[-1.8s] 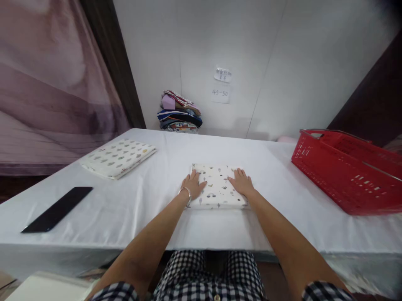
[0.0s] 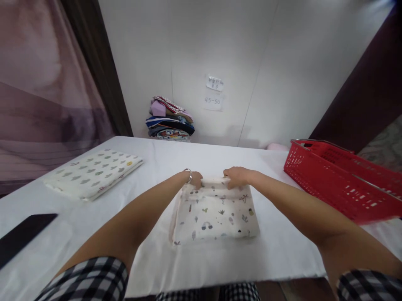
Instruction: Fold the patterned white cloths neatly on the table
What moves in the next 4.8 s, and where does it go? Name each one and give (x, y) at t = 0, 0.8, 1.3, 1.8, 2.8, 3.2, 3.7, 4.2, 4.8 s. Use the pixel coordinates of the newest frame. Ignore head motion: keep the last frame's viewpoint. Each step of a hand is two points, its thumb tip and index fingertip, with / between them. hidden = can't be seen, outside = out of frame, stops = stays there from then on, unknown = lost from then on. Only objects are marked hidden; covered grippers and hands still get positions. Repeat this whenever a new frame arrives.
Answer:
white cloth with small colorful prints: (215, 207) (210, 188) (209, 192) (209, 192) (209, 190) (209, 191) stops
left hand: (198, 189)/(201, 185) (193, 208)/(199, 202) (202, 213)/(202, 203) (204, 209)/(205, 205) (206, 207)/(207, 203) (209, 209)/(211, 209) (211, 208)/(212, 208) (208, 209)/(213, 208) (197, 212)/(204, 206)
right hand: (230, 189)/(225, 180) (235, 204)/(227, 199) (232, 211)/(225, 204) (225, 210)/(222, 206) (224, 206)/(221, 202) (224, 206)/(221, 202) (223, 210)/(220, 201) (236, 206)/(229, 199) (239, 210)/(231, 204)

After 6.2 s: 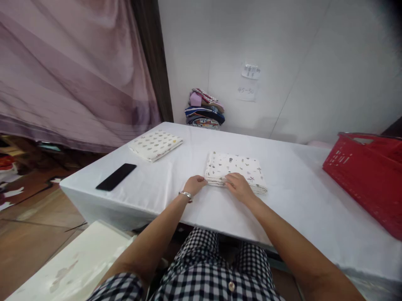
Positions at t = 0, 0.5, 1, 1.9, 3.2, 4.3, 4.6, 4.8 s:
right hand: (227, 182)/(223, 179) (211, 178)/(210, 179) (210, 180)/(208, 180) (212, 175)/(210, 177) (212, 176)/(210, 177) (213, 177)/(210, 177) (211, 184)/(209, 181) (212, 180)/(210, 180)

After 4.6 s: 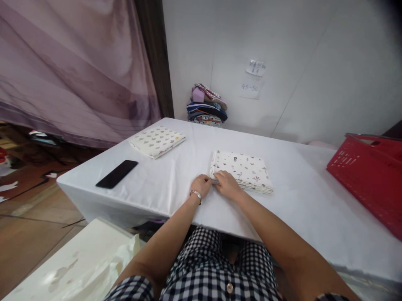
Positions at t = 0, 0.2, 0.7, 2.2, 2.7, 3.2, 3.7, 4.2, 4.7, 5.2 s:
left hand: (209, 180)/(210, 182) (209, 178)/(210, 180) (212, 179)/(211, 180) (212, 180)/(216, 177) (216, 180)/(218, 178) (219, 181)/(217, 180) (231, 176)/(226, 167) (229, 163)/(222, 156) (218, 149)/(213, 152) (216, 148)/(211, 153)
right hand: (216, 183)/(214, 180) (217, 179)/(215, 179) (219, 176)/(216, 177) (259, 183)/(255, 183) (265, 182)/(270, 187) (267, 184)/(271, 190) (248, 177)/(250, 170) (247, 164)/(251, 158) stops

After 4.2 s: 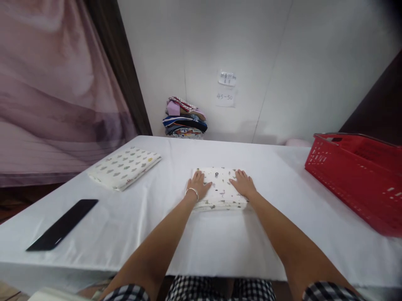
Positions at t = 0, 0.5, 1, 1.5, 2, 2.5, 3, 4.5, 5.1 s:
white cloth with small colorful prints: (219, 188) (219, 189) (218, 188) (218, 187) (220, 188) (220, 187) (220, 186) (232, 191) (235, 186)
left hand: (211, 181)/(204, 174) (198, 167)/(194, 170) (196, 166)/(193, 171) unknown
right hand: (230, 179)/(235, 171) (231, 180)/(235, 172) (231, 180)/(234, 172) (231, 180)/(235, 172) (232, 180)/(234, 173) (231, 185)/(233, 179) (230, 188)/(232, 180) (248, 179)/(244, 175) (231, 209)/(229, 210)

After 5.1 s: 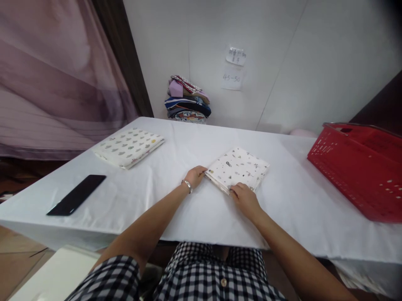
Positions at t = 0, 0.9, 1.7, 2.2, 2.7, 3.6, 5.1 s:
left hand: (204, 172)/(209, 170) (209, 175)/(213, 173) (210, 176)/(213, 171) (212, 178)/(215, 174) (210, 174)/(215, 174) (207, 174)/(212, 171) (245, 211)/(252, 196)
right hand: (232, 191)/(230, 192) (236, 190)/(230, 188) (230, 192)/(228, 191) (233, 190)/(230, 190) (229, 192)/(228, 192) (234, 194)/(229, 190) (245, 169)/(245, 165)

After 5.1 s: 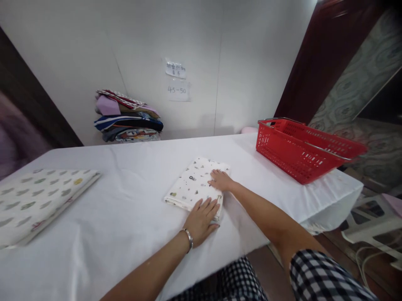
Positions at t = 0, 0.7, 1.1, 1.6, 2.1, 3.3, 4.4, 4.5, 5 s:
white cloth with small colorful prints: (198, 186) (203, 188) (204, 193) stops
left hand: (219, 225)/(222, 205) (187, 224)/(199, 216) (181, 224)/(182, 212) (183, 221)/(184, 212) (182, 220)/(182, 211) (180, 223)/(181, 219) (196, 215)/(198, 208) (199, 215)/(200, 206) (205, 213)/(205, 211)
right hand: (210, 178)/(210, 174) (229, 180)/(230, 180) (249, 202)/(245, 198) (244, 201)/(240, 199) (245, 203)/(244, 202) (244, 203)/(240, 200) (233, 205)/(229, 205) (232, 206)/(228, 205) (223, 208)/(219, 206)

